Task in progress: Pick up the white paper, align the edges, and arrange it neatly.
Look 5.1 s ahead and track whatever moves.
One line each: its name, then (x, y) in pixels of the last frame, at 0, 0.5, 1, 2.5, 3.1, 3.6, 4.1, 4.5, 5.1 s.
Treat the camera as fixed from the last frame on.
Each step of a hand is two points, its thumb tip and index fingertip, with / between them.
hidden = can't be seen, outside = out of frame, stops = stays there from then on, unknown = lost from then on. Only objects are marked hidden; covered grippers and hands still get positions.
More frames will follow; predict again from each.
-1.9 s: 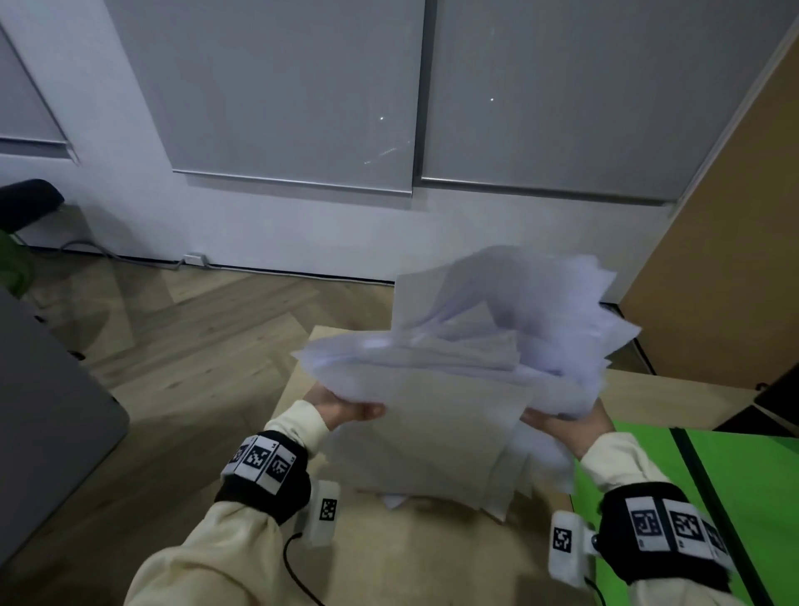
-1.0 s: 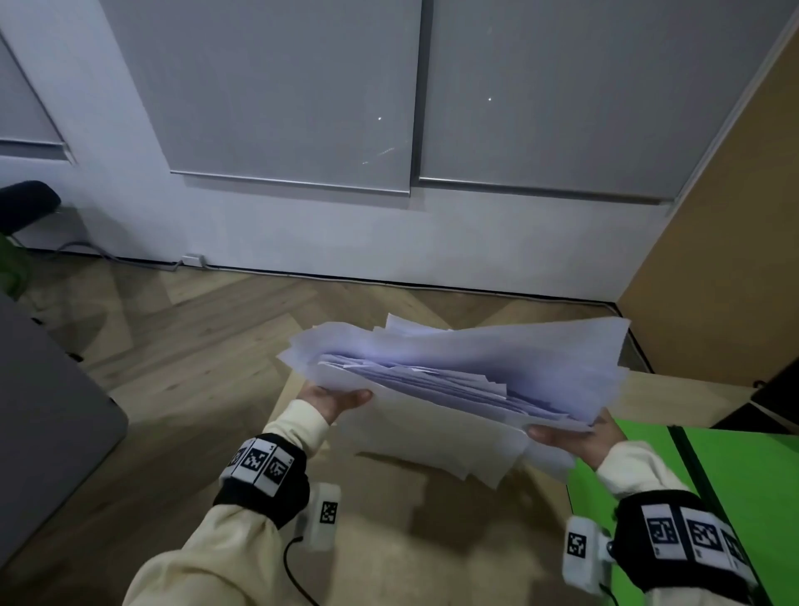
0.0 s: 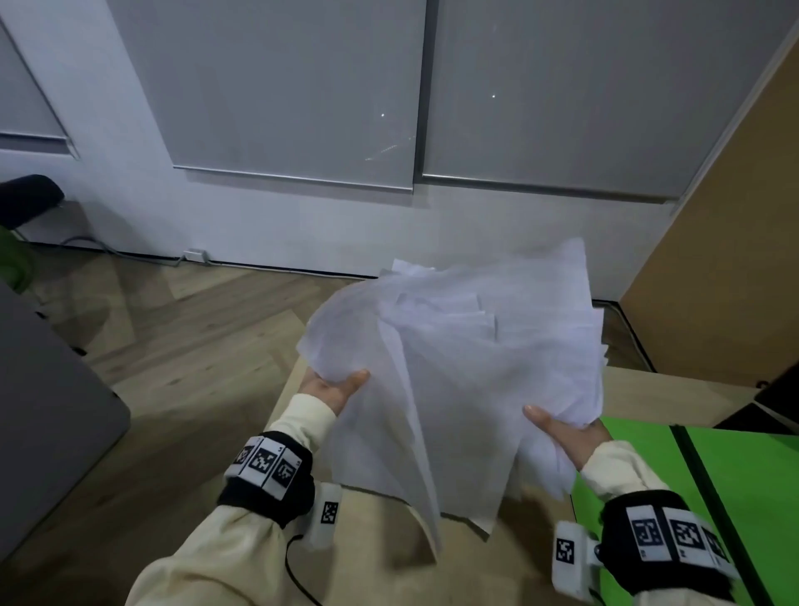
stack of white paper sheets: (456, 375) (452, 409) (410, 494) (419, 503) (417, 505) (412, 514) (423, 496) (428, 493) (429, 498)
left hand: (363, 370)/(338, 358) (363, 358)/(354, 346) (332, 445)/(314, 443) (351, 454)/(331, 474) (353, 484)/(335, 478) (334, 481)/(320, 479) (332, 476)/(319, 472) stops
right hand: (525, 412)/(535, 396) (547, 385)/(552, 379) (519, 496)/(523, 503) (478, 458)/(495, 454) (487, 495)/(500, 482) (518, 525)/(526, 512) (543, 471)/(547, 475) (547, 453)/(548, 467) (525, 473)/(541, 476)

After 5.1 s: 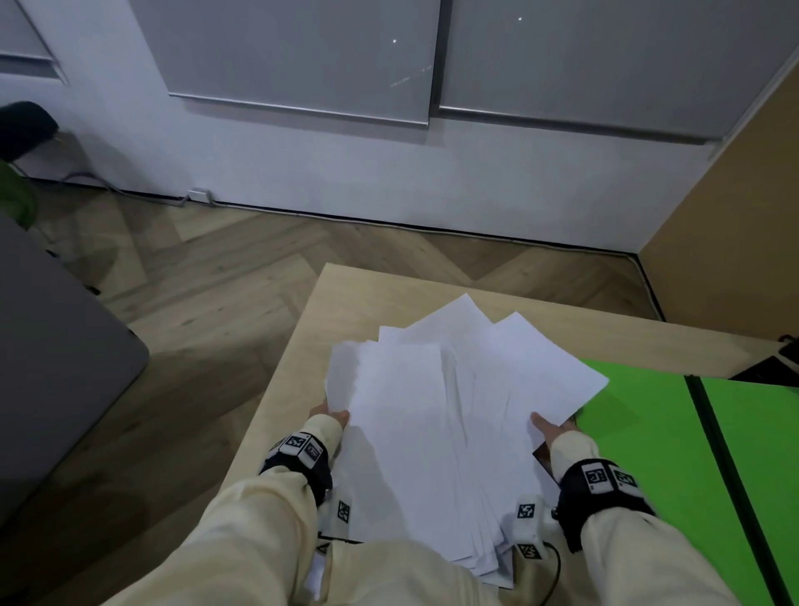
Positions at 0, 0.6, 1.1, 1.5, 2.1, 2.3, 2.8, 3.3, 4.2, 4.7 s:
stack of white paper sheets: (439, 435) (446, 416) (434, 424) (431, 438) (443, 426) (440, 428) (452, 430) (441, 443) (435, 425) (425, 444)
left hand: (344, 416)/(333, 407) (357, 387)/(340, 403) (358, 375)/(345, 401) (366, 371)/(348, 399) (366, 413)/(349, 400) (366, 407)/(343, 396) (359, 407)/(341, 399) (370, 423)/(349, 422) (329, 375)/(346, 394) (377, 417)/(354, 416)
right hand: (536, 415)/(551, 418) (562, 344)/(566, 344) (531, 395)/(534, 405) (496, 411)/(508, 419) (541, 398)/(542, 400) (542, 386)/(527, 385) (566, 386)/(582, 394) (535, 450)/(538, 441) (565, 373)/(553, 388) (481, 438)/(517, 420)

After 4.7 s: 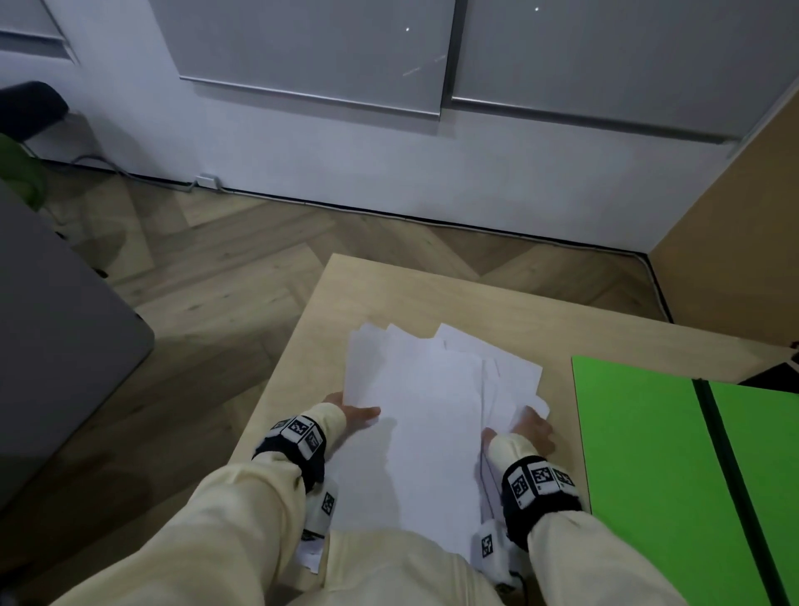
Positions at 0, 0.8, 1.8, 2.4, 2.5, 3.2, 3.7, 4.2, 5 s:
stack of white paper sheets: (427, 437) (438, 416) (482, 269) (465, 313) (463, 314) (481, 314) (472, 315) (491, 323) (456, 334)
left hand: (379, 409)/(356, 407) (381, 399)/(354, 378) (422, 287)/(393, 264) (421, 297)/(401, 278) (420, 304)/(400, 283) (429, 240)/(394, 245) (414, 238)/(407, 250) (427, 325)/(415, 290) (424, 314)/(411, 313)
right hand: (483, 434)/(521, 417) (483, 422)/(525, 423) (521, 314)/(545, 310) (515, 350)/(548, 304) (514, 334)/(531, 312) (580, 282)/(578, 286) (558, 272)/(588, 257) (555, 285)/(567, 280) (513, 313)/(530, 290)

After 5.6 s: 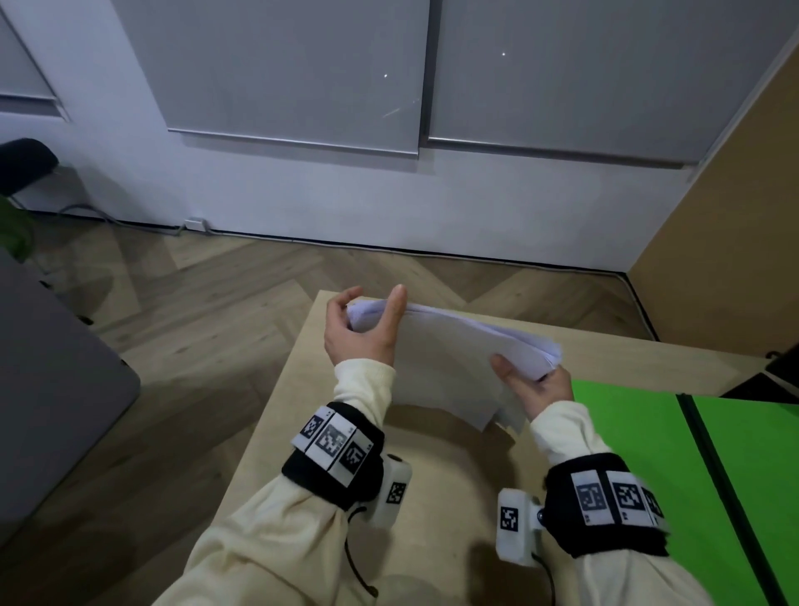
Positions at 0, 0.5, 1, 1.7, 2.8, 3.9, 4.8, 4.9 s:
stack of white paper sheets: (452, 360) (458, 355) (445, 373) (469, 406) (454, 331) (442, 400) (439, 390) (440, 390)
left hand: (396, 285)/(366, 288) (402, 272)/(401, 288) (399, 306)/(364, 296) (394, 322)/(395, 317) (349, 344)/(354, 330) (356, 403)/(352, 381) (361, 390)/(351, 372) (360, 391)/(352, 372)
right hand: (493, 360)/(503, 346) (512, 341)/(518, 347) (481, 375)/(498, 360) (539, 366)/(588, 399) (549, 370)/(551, 348) (523, 401)/(532, 388) (535, 347)/(537, 361) (538, 350)/(540, 366)

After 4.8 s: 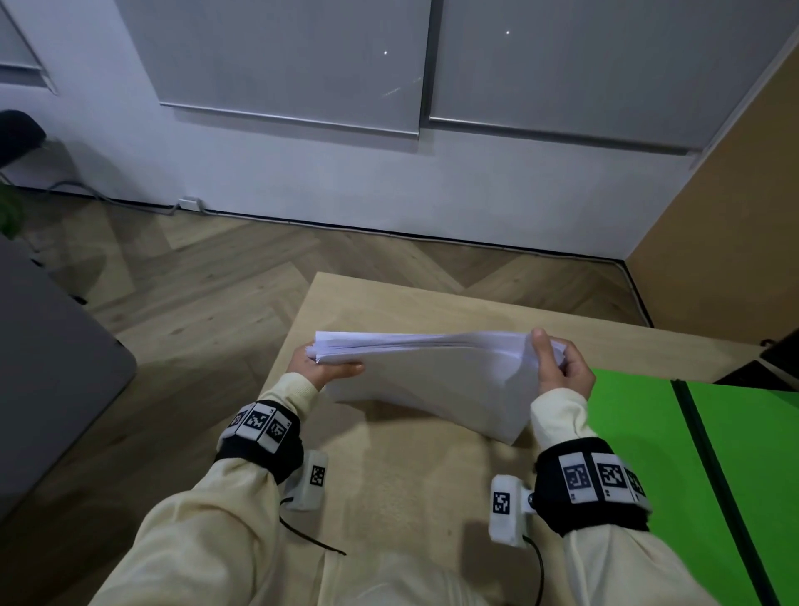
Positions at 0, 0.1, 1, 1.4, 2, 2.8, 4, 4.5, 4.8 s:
stack of white paper sheets: (437, 372) (438, 373) (450, 382) (443, 377) (447, 377) (467, 328) (458, 351) (446, 378) (449, 384)
left hand: (359, 371)/(349, 354) (358, 372)/(350, 353) (368, 371)/(358, 343) (349, 348)/(357, 328) (439, 354)/(438, 323) (408, 314)/(404, 311) (392, 286)/(400, 289) (409, 268)/(410, 267) (437, 333)/(427, 332)
right hand: (535, 331)/(536, 345) (538, 334)/(539, 350) (529, 402)/(540, 374) (527, 387)/(529, 377) (500, 355)/(489, 346) (533, 329)/(534, 323) (507, 330)/(512, 327) (513, 329)/(511, 318) (504, 333)/(502, 337)

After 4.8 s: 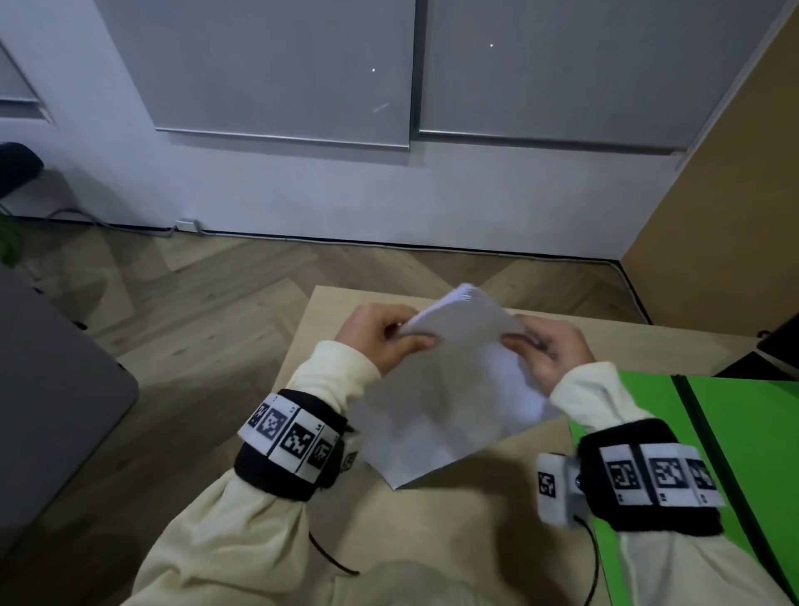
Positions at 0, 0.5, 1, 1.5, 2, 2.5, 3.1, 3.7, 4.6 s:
stack of white paper sheets: (449, 387) (444, 348) (436, 384) (434, 380) (438, 376) (440, 403) (443, 390) (455, 358) (448, 360)
left hand: (435, 338)/(426, 337) (357, 343)/(337, 329) (362, 358)/(357, 353) (344, 329)/(330, 332) (351, 346)/(344, 338) (415, 364)/(409, 351) (396, 364)/(393, 340) (370, 305)/(385, 326) (383, 295)/(396, 298)
right hand: (501, 334)/(499, 339) (549, 337)/(547, 340) (513, 386)/(515, 373) (512, 378)/(522, 352) (524, 365)/(528, 352) (472, 381)/(479, 382) (489, 372)/(490, 364) (568, 309)/(499, 299) (562, 309)/(516, 309)

